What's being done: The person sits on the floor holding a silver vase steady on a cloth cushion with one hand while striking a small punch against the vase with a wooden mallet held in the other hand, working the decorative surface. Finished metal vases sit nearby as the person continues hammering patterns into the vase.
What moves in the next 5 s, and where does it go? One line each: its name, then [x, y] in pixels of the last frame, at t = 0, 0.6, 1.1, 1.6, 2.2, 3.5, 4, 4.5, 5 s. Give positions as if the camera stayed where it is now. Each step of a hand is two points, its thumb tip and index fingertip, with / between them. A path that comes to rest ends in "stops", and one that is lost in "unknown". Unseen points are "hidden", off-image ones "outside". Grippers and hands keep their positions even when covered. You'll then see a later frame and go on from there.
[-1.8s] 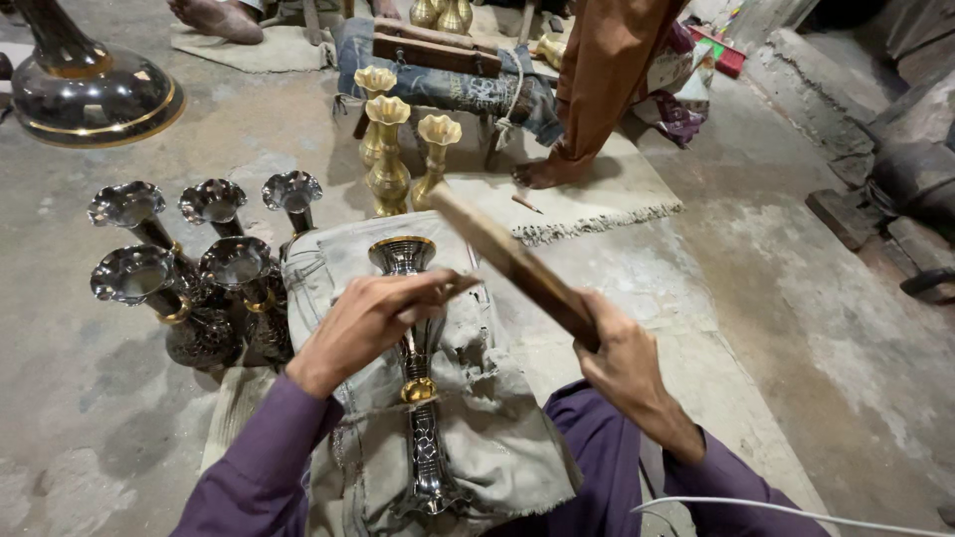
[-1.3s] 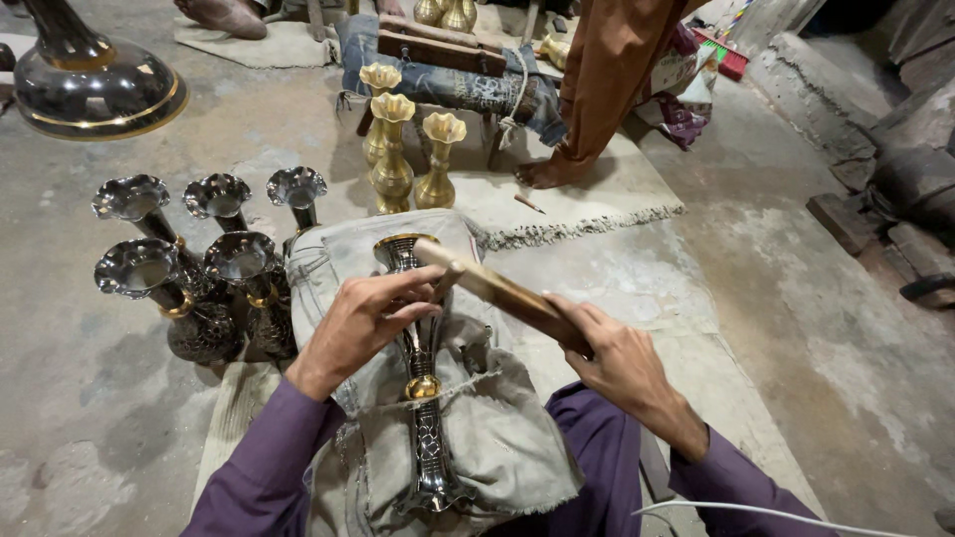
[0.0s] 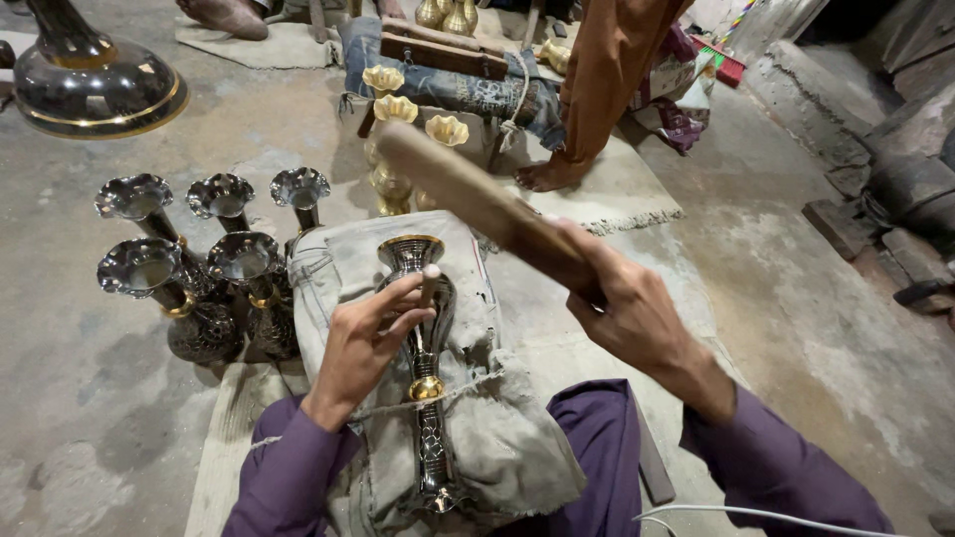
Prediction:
flat wooden mallet stick: [500, 216] [450, 245] [413, 243] [466, 229] [417, 262] [537, 301] [534, 324] [440, 478] [447, 507]
small wooden-handled punch: [428, 288] [402, 293] [390, 303] [397, 300] [401, 308] [464, 301] [467, 320] [396, 382] [422, 389]
left hand: [422, 315]/[424, 271] [411, 308]/[398, 275] [404, 313]/[380, 285] [415, 313]/[386, 279] [412, 314]/[392, 289] [446, 324]/[467, 285] [438, 330]/[477, 304] [413, 410]/[398, 367] [436, 414]/[424, 376]
right hand: [576, 289]/[554, 227] [532, 238]/[463, 200] [499, 235]/[436, 202] [556, 253]/[509, 201] [522, 249]/[473, 209] [557, 339]/[562, 313] [551, 350]/[558, 332] [523, 480]/[503, 453] [491, 511]/[479, 480]

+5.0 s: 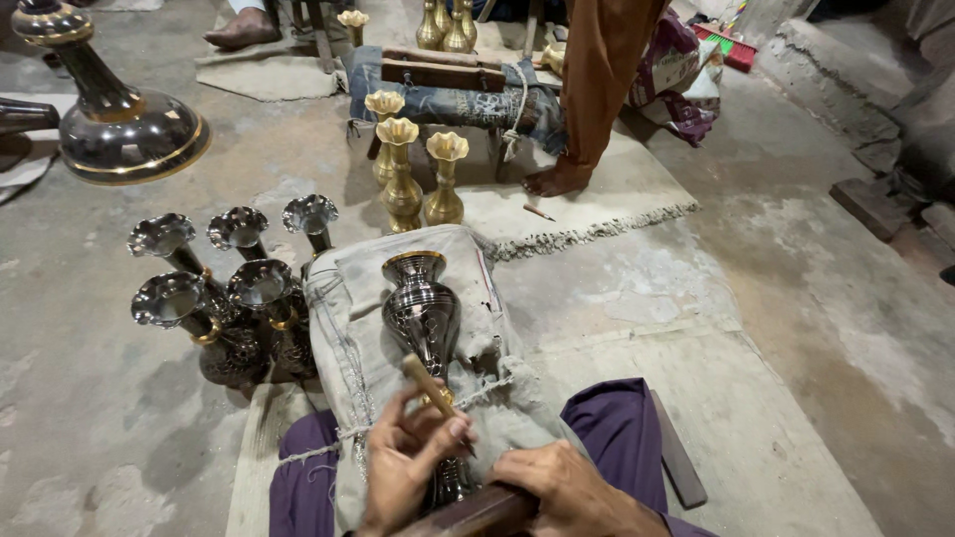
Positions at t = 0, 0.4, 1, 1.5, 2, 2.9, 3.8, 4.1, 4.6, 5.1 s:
flat wooden mallet stick: [470, 516] [569, 328] [592, 334] [573, 391] [599, 407] [619, 340] [521, 273] [513, 243] [434, 223] [405, 240]
small wooden-handled punch: [439, 400] [433, 292] [486, 336] [491, 352] [491, 358] [479, 323] [443, 300] [435, 302] [407, 306] [397, 311]
left hand: [454, 423]/[441, 387] [423, 319]/[433, 276] [459, 335]/[495, 321] [460, 347]/[496, 343] [463, 346]/[500, 339] [449, 331]/[484, 309] [436, 321]/[436, 283] [432, 322]/[430, 283] [419, 323]/[401, 291] [416, 326]/[392, 299]
right hand: [514, 519]/[500, 488] [557, 408]/[562, 367] [547, 351]/[566, 343] [544, 353]/[562, 344] [549, 347]/[569, 343] [583, 345]/[596, 336] [587, 288]/[563, 238] [575, 272]/[542, 228] [529, 237]/[485, 195] [508, 228]/[453, 203]

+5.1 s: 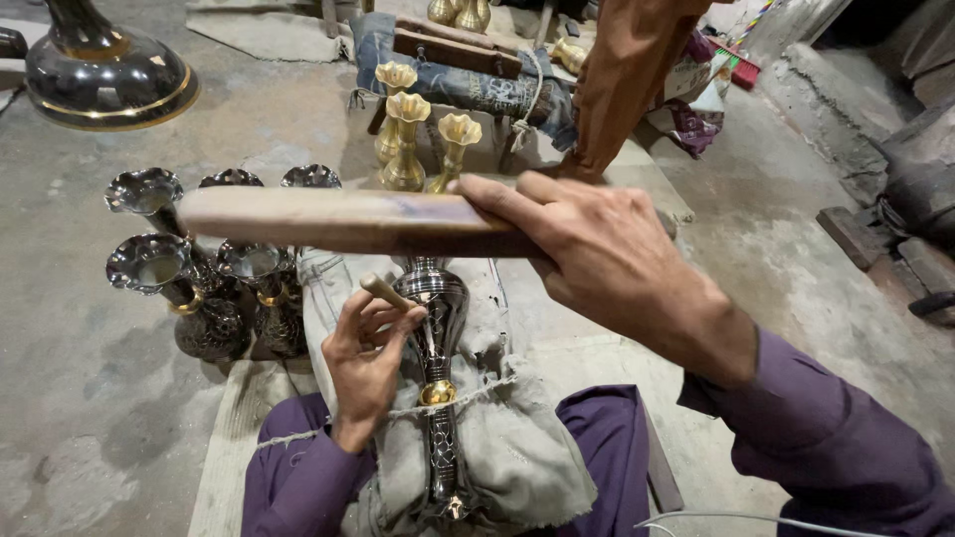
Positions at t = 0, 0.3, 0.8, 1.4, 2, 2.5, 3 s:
flat wooden mallet stick: [418, 224] [515, 252] [523, 289] [583, 304] [533, 344] [556, 310] [608, 352]
small wooden-handled punch: [394, 297] [411, 295] [477, 298] [475, 305] [457, 327] [489, 302] [494, 330]
left hand: [412, 314]/[390, 284] [422, 312]/[409, 278] [455, 321]/[473, 284] [450, 323]/[474, 292] [438, 333]/[482, 318] [471, 323]/[496, 287] [467, 324]/[501, 315]
right hand: [528, 223]/[473, 189] [565, 245]/[525, 208] [577, 332]/[565, 287] [583, 333]/[595, 305] [576, 352]/[580, 336] [565, 363]/[571, 320] [552, 358]/[569, 334]

